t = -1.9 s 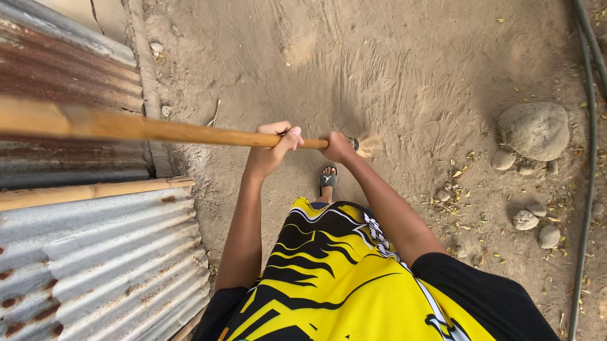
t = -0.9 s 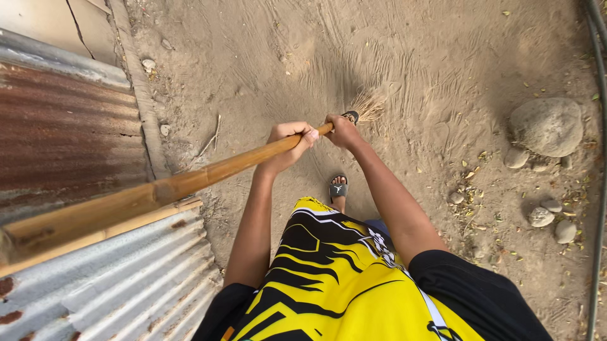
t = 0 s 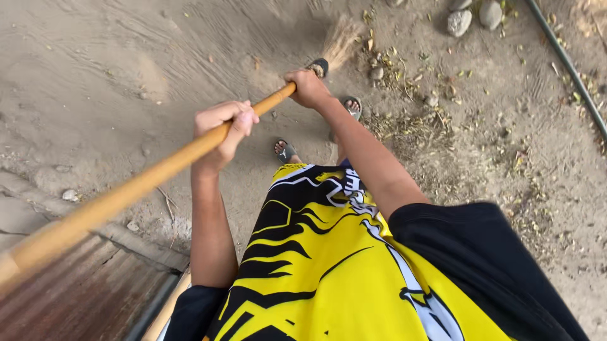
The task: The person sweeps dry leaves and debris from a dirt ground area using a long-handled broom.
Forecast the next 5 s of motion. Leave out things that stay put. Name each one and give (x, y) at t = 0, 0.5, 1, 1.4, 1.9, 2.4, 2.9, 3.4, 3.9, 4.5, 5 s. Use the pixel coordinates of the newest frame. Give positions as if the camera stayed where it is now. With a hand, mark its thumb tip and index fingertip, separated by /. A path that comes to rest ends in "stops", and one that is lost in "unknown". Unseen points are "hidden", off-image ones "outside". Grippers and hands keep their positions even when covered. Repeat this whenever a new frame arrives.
long bamboo-handled broom: (258, 109) (340, 85) (290, 43) (260, 62) (121, 122) (169, 95) (322, 106) (342, 105) (352, 101) (239, 51) (280, 3)
dry leaves and debris: (422, 137) (535, 108) (512, 75) (446, 86) (287, 33) (287, 33) (497, 155) (574, 159) (543, 178) (454, 167) (454, 167)
left hand: (239, 116)/(242, 132) (356, 49)/(353, 70) (288, 2)/(290, 26) (238, 12)/(234, 37) (49, 105)/(66, 124) (104, 67)/(116, 86) (328, 82)/(326, 95) (386, 105)/(379, 114) (371, 83)/(365, 97) (213, 21)/(226, 28) outside
right hand: (287, 98)/(289, 92) (384, 109)/(385, 105) (319, 59)/(325, 52) (316, 88)/(318, 84) (171, 115)/(178, 108) (223, 86)/(233, 89) (377, 132)/(378, 131) (338, 87)/(342, 93) (387, 119)/(392, 117) (283, 58)/(283, 57) (326, 36)/(320, 28)

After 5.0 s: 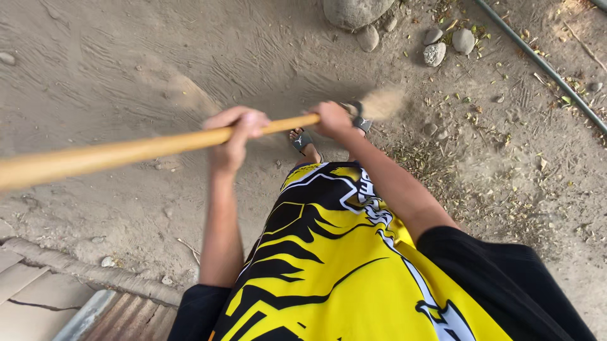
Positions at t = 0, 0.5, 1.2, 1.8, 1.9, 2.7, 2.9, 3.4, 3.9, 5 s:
long bamboo-handled broom: (269, 127) (294, 122) (411, 40) outside outside outside outside outside outside outside
left hand: (248, 119)/(257, 125) (290, 106)/(290, 122) (470, 18)/(456, 38) outside outside outside outside outside outside outside
right hand: (313, 122)/(307, 116) (329, 123)/(326, 117) (412, 34)/(418, 31) outside outside outside outside outside (504, 21)/(498, 19) outside

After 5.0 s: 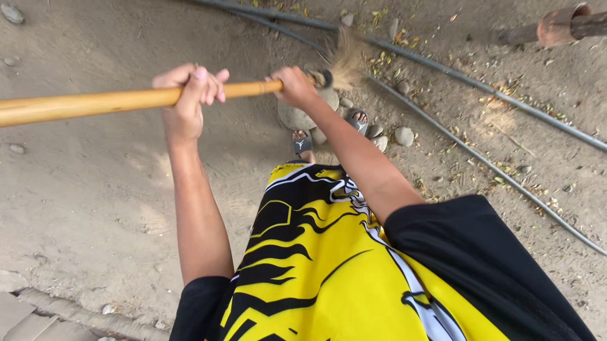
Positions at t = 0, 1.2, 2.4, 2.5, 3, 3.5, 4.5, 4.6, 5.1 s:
long bamboo-handled broom: (230, 91) (334, 87) (359, 111) (366, 111) (403, 121) (391, 187) (383, 231) (385, 223) (408, 236)
left hand: (198, 70)/(202, 97) (365, 70)/(349, 97) (380, 93)/(370, 115) (411, 113)/(390, 133) (451, 124)/(429, 141) (428, 213)/(417, 219) (421, 281)/(408, 286) (423, 260)/(410, 267) (450, 283)/(440, 283)
right hand: (266, 80)/(273, 86) (335, 78)/(340, 83) (389, 112)/(388, 112) (374, 108)/(373, 95) (399, 110)/(401, 114) (394, 154)/(401, 160) (369, 190)/(375, 189) (373, 188)/(377, 187) (390, 201)/(390, 199)

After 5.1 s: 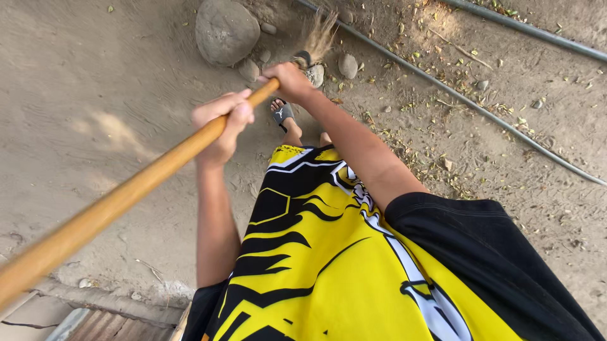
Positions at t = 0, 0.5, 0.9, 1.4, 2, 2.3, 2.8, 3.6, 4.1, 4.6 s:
long bamboo-handled broom: (252, 100) (232, 138) (222, 133) (234, 134) (195, 138) (199, 128) (207, 115) (221, 137) (171, 200) (241, 242)
dry leaves and debris: (432, 161) (432, 161) (415, 177) (365, 210) (292, 204) (292, 204) (292, 204) (356, 205) (336, 249) (337, 295)
white speckled stone: (316, 75) (316, 75) (316, 75) (316, 75) (276, 47) (260, 58) (260, 58) (260, 58) hidden hidden
left hand: (239, 107)/(241, 118) (213, 138)/(223, 150) (188, 122)/(199, 145) (209, 126)/(204, 144) (160, 151)/(166, 159) (169, 124)/(173, 142) (181, 125)/(187, 136) (199, 120)/(193, 139) (145, 225)/(151, 232) (222, 265)/(229, 267)
right hand: (264, 87)/(265, 85) (254, 112)/(259, 111) (266, 121)/(255, 112) (285, 137)/(282, 135) (223, 110)/(239, 117) (222, 112)/(234, 118) (228, 87)/(239, 92) (267, 159)/(264, 140) (195, 171)/(200, 169) (275, 217)/(274, 213)

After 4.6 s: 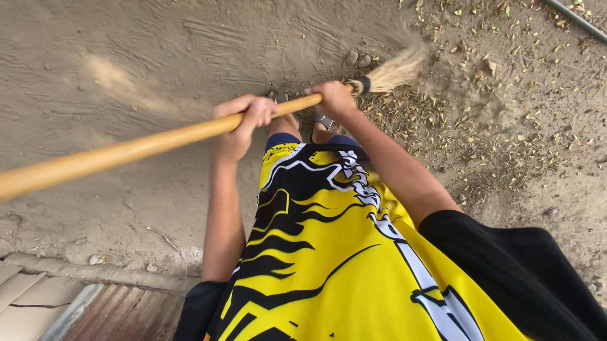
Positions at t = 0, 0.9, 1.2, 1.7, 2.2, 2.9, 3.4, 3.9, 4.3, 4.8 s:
long bamboo-handled broom: (275, 111) (177, 211) (200, 230) (243, 245) (256, 252) (219, 322) (257, 306) (268, 327) (278, 294) (182, 340)
dry leaves and debris: (441, 114) (319, 228) (326, 236) (378, 291) (392, 295) (332, 337) (354, 297) (369, 326) (391, 210) (389, 151)
left hand: (261, 102)/(270, 112) (133, 240)/(147, 245) (172, 263)/(182, 268) (218, 271)/(222, 280) (235, 274)/(240, 283) outside (238, 337)/outside outside (264, 309)/(269, 317) outside
right hand: (310, 99)/(308, 94) (228, 174)/(219, 171) (222, 197)/(225, 196) (283, 212)/(281, 208) (296, 226)/(295, 221) (233, 278)/(231, 271) (285, 271)/(282, 263) (288, 286)/(286, 282) (321, 264)/(322, 258) (206, 294)/(203, 292)

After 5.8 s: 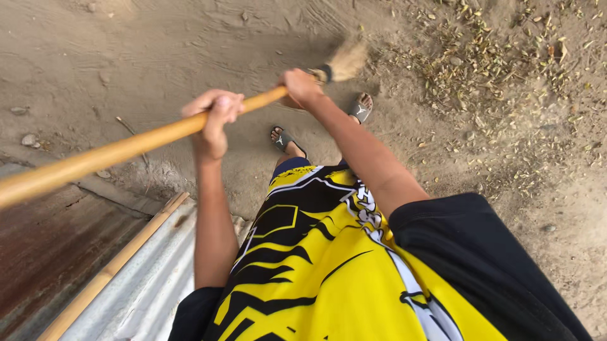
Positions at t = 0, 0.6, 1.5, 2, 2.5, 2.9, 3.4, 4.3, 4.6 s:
long bamboo-handled broom: (245, 106) (373, 76) (351, 84) (328, 78) (230, 50) (249, 41) outside (491, 6) (460, 48)
dry leaves and debris: (474, 76) (552, 60) outside outside outside outside (510, 73) stops
left hand: (222, 99)/(232, 112) (401, 46)/(399, 63) (370, 50)/(366, 78) (331, 41)/(328, 65) (204, 3)/(212, 31) outside/(226, 10) outside outside/(542, 1) (498, 86)/(483, 80)
right hand: (282, 95)/(282, 91) (401, 87)/(393, 83) (383, 92)/(377, 84) (357, 87)/(357, 84) (263, 50)/(267, 51) (302, 57)/(297, 54) outside (457, 92)/(459, 92) (387, 100)/(387, 102)

